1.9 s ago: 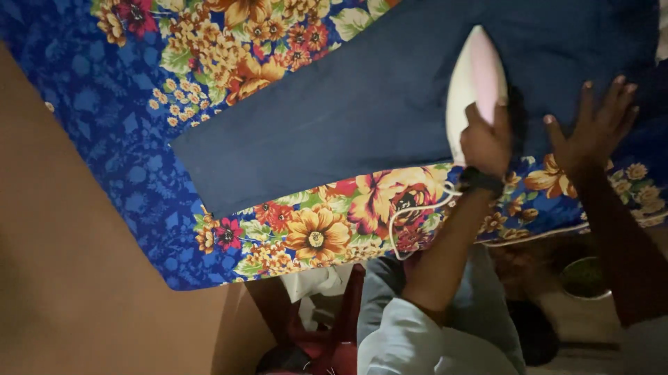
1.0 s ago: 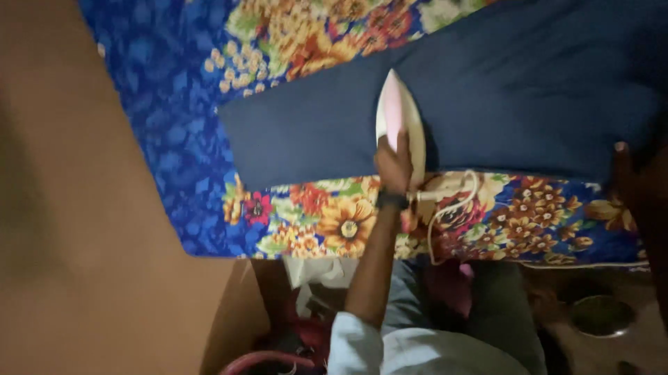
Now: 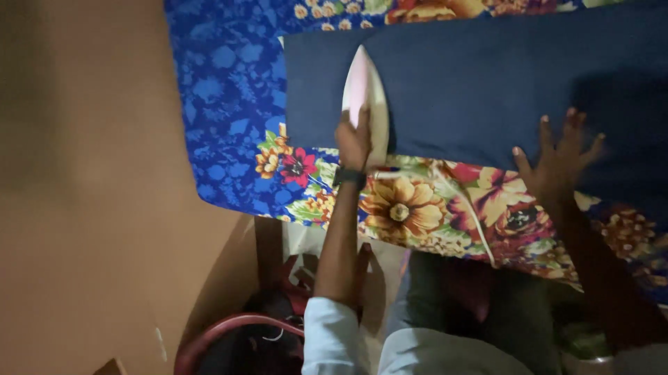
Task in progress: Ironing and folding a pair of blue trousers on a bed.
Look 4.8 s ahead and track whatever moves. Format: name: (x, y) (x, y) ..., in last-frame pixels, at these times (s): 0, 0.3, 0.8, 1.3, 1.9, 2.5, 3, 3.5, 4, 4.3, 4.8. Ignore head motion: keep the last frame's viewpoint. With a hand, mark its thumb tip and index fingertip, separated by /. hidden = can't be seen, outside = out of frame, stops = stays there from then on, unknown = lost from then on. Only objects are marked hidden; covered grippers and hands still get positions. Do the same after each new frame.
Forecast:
white and pink corded iron: (365, 104) (298, 115) (285, 123) (463, 120) (541, 153) (545, 141) (522, 96) (485, 109) (408, 137) (349, 134) (279, 132)
left hand: (363, 109)/(360, 116) (292, 116)/(293, 127) (282, 125)/(284, 138) (473, 125)/(462, 126) (562, 169)/(535, 163) (561, 147)/(536, 153) (535, 96)/(512, 109) (502, 111)/(483, 119) (411, 144)/(404, 145) (347, 141)/(343, 148) (269, 128)/(272, 141)
right hand: (515, 150)/(545, 118) (512, 151)/(543, 124) (508, 154)/(537, 124) (512, 167)/(556, 127) (645, 205)/outside outside (602, 123)/(651, 88) (580, 132)/(619, 101) (544, 149)/(576, 117) (547, 151)/(579, 121) (547, 150)/(580, 126)

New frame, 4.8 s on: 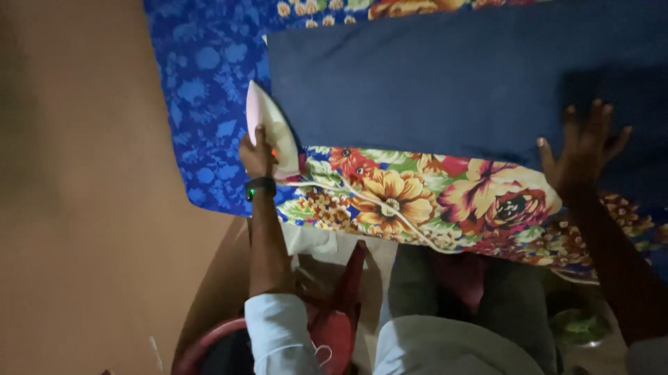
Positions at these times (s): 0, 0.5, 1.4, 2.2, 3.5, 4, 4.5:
white and pink corded iron: (270, 129) (403, 76) (441, 38) (352, 58) (220, 134) (256, 142) (255, 146)
blue trousers: (558, 85) (558, 85) (558, 85) (558, 85) (558, 85) (558, 85) (586, 91)
left hand: (261, 125)/(264, 139) (407, 79)/(394, 83) (436, 37)/(422, 53) (363, 40)/(353, 48) (235, 142)/(217, 146) (289, 153)/(251, 140) (303, 102)/(281, 95)
right hand: (542, 142)/(575, 117) (553, 145)/(584, 117) (552, 146)/(582, 120) (512, 75)/(542, 34) unknown

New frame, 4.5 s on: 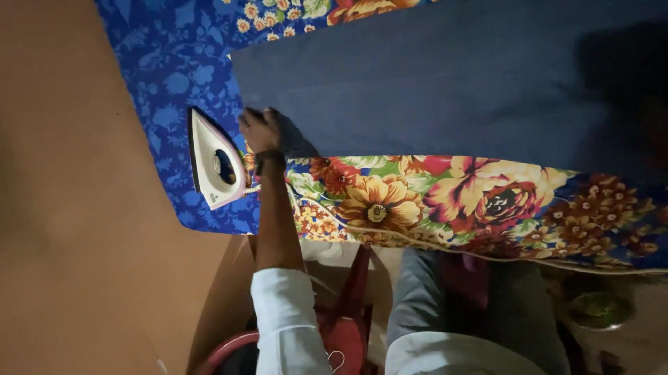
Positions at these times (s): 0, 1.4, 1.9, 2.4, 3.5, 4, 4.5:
blue trousers: (543, 75) (579, 84) stops
left hand: (267, 109)/(245, 104) (483, 86)/(461, 75) (466, 112)/(447, 86) (426, 118)/(404, 89) (393, 27)/(385, 8) (394, 105)/(366, 80) (351, 147)/(324, 129)
right hand: (584, 129)/(611, 79) (475, 67)/(487, 42) (490, 55)/(493, 41) (511, 47)/(527, 26) (492, 101)/(542, 79) (499, 131)/(502, 136) (491, 136)/(517, 121)

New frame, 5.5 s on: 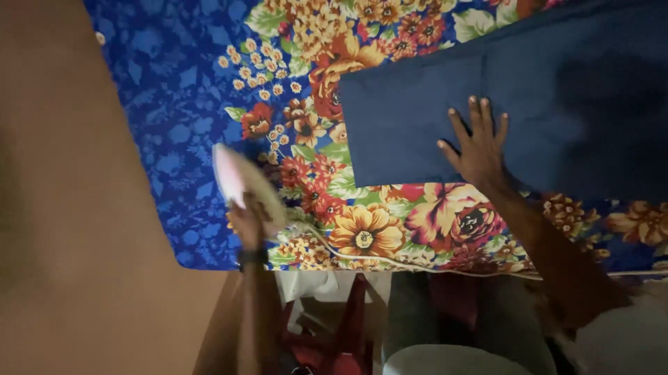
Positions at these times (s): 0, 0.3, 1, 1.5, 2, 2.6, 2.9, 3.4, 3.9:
white and pink corded iron: (245, 191) (373, 152) (479, 114) (436, 118) (400, 124) (365, 109) (357, 117) (349, 160) (368, 173)
left hand: (244, 195)/(252, 196) (375, 159)/(373, 158) (474, 110)/(462, 123) (440, 108)/(432, 122) (406, 113)/(401, 124) (362, 98)/(366, 115) (355, 109)/(358, 121) (347, 155)/(350, 169) (368, 176)/(370, 179)
right hand: (439, 145)/(452, 113) (460, 164)/(474, 133) (491, 160)/(507, 130) (496, 132)/(518, 104) (501, 131)/(523, 101) (501, 135)/(521, 107) stops

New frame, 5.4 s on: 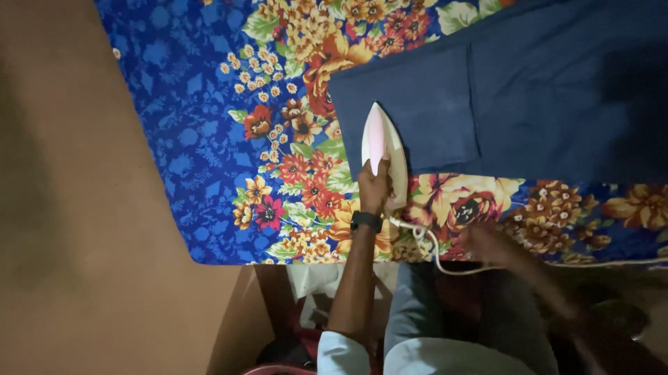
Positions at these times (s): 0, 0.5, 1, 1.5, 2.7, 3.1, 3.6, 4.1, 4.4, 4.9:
white and pink corded iron: (383, 156) (415, 143) (433, 147) (428, 113) (471, 123) (521, 118) (535, 94) (530, 83) (547, 82) (595, 130)
left hand: (386, 157)/(388, 165) (423, 143)/(424, 152) (443, 143)/(443, 155) (437, 109)/(437, 121) (482, 115)/(477, 135) (542, 120)/(532, 133) (552, 89)/(539, 108) (543, 71)/(533, 87) (560, 69)/(542, 88) (622, 135)/(602, 150)
right hand: (465, 248)/(464, 244) (464, 120)/(482, 80) (482, 122)/(499, 86) (504, 99)/(530, 62) (578, 88)/(617, 52) (593, 103)/(633, 71) (651, 105)/outside outside outside (655, 121)/outside

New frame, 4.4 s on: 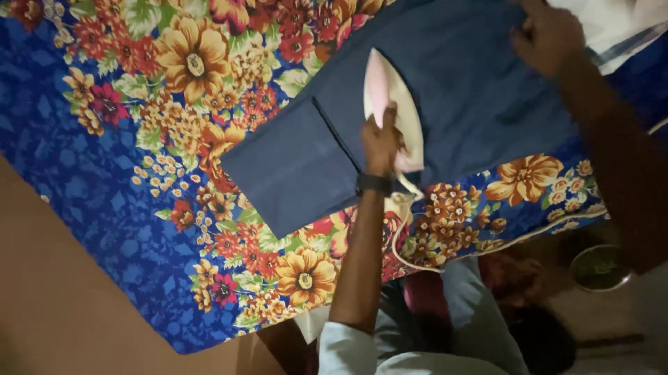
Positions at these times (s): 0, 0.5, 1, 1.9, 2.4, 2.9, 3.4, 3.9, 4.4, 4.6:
white and pink corded iron: (391, 112) (445, 139) (494, 155) (426, 192) (397, 194) (367, 202) (322, 212) (300, 230) (287, 235) (285, 239)
left hand: (393, 101)/(392, 118) (462, 139)/(461, 152) (515, 152)/(508, 156) (440, 190)/(434, 200) (402, 204)/(405, 209) (375, 203)/(375, 206) (326, 211)/(335, 215) (303, 233)/(311, 237) (286, 236)/(296, 240) (283, 240)/(293, 244)
right hand: (514, 32)/(516, 5) (500, 109)/(516, 81) (559, 104)/(562, 83) (571, 104)/(574, 81) unknown

